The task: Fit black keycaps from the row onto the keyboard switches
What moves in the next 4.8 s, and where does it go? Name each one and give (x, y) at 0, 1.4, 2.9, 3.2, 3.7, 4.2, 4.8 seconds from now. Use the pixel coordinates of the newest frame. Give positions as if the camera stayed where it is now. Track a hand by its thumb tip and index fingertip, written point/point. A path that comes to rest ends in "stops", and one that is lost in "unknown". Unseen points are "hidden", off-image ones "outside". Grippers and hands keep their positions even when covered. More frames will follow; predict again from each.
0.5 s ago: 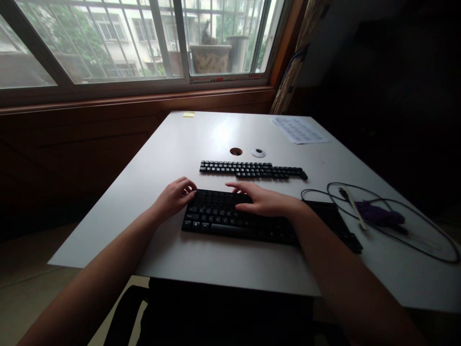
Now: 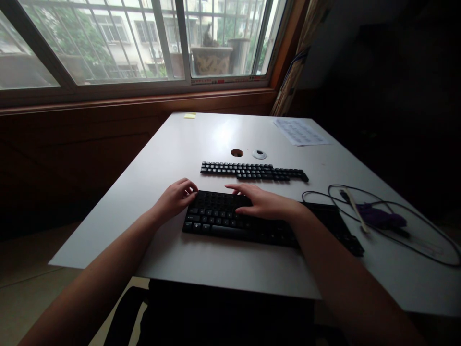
black keycap: (238, 177) (238, 176) (236, 188) (238, 188) (240, 187) (235, 205) (236, 212)
right hand: (236, 213)/(226, 187) (247, 186)/(235, 171) (241, 190)/(230, 186) (240, 190)/(232, 190) (242, 189)/(236, 186) (242, 209)/(233, 207) (242, 216)/(236, 214)

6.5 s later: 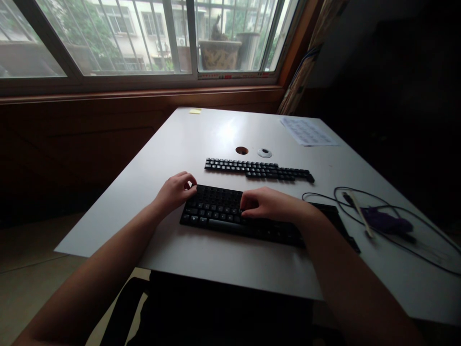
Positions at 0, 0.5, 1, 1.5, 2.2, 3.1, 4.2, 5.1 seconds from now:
right hand: (244, 216)/(244, 212) (243, 218)/(246, 212) (244, 218)/(245, 213) (242, 212)/(244, 213) (240, 210)/(237, 192) (242, 211)/(233, 188) stops

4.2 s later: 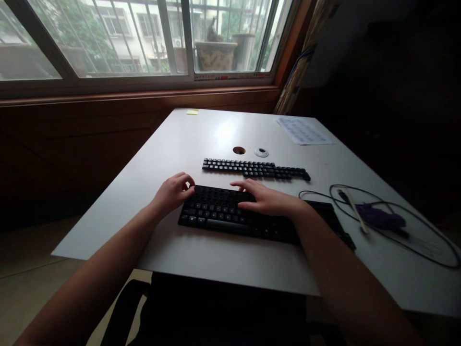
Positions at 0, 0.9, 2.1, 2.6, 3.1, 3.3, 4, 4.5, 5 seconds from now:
black keycap: (246, 175) (246, 175) (245, 176) (246, 179) (244, 184) (241, 193) (241, 208) stops
right hand: (239, 208)/(230, 186) (240, 208)/(231, 186) (251, 182)/(242, 169) (250, 182)/(242, 178) (248, 185)/(244, 185) (245, 197)/(240, 196) (244, 212)/(240, 210) (246, 214)/(242, 210) (248, 212)/(245, 209)

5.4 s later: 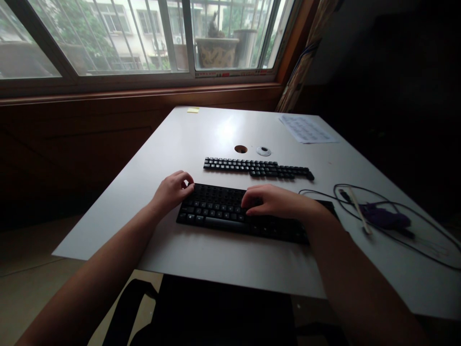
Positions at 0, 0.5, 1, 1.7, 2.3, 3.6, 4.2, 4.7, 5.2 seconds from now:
left hand: (193, 185)/(192, 187) (193, 186)/(193, 186) (194, 186)/(193, 186) (194, 185)/(193, 187) (194, 185)/(193, 187) (207, 196)/(209, 188) (203, 193)/(207, 189) (202, 192)/(206, 188) (198, 186)/(199, 187)
right hand: (248, 214)/(245, 209) (248, 214)/(245, 211) (250, 214)/(246, 212) (244, 210)/(237, 191) stops

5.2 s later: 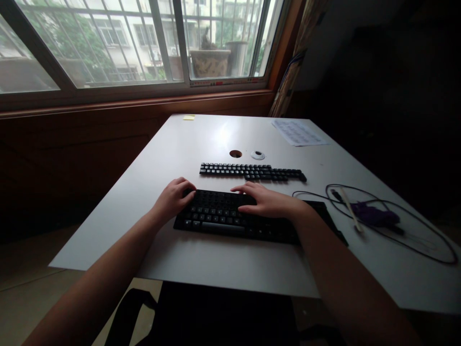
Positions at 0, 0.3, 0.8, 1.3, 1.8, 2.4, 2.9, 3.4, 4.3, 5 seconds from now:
black keycap: (247, 177) (247, 177) (247, 177) (246, 181) (246, 184) (246, 187) (244, 205) (245, 212) stops
right hand: (239, 212)/(231, 192) (241, 208)/(232, 192) (255, 186)/(245, 171) (254, 186)/(244, 174) (251, 186)/(242, 181) (249, 189)/(245, 188) (249, 209)/(243, 206) (250, 215)/(246, 212) (250, 218)/(244, 214) (247, 211)/(240, 197)

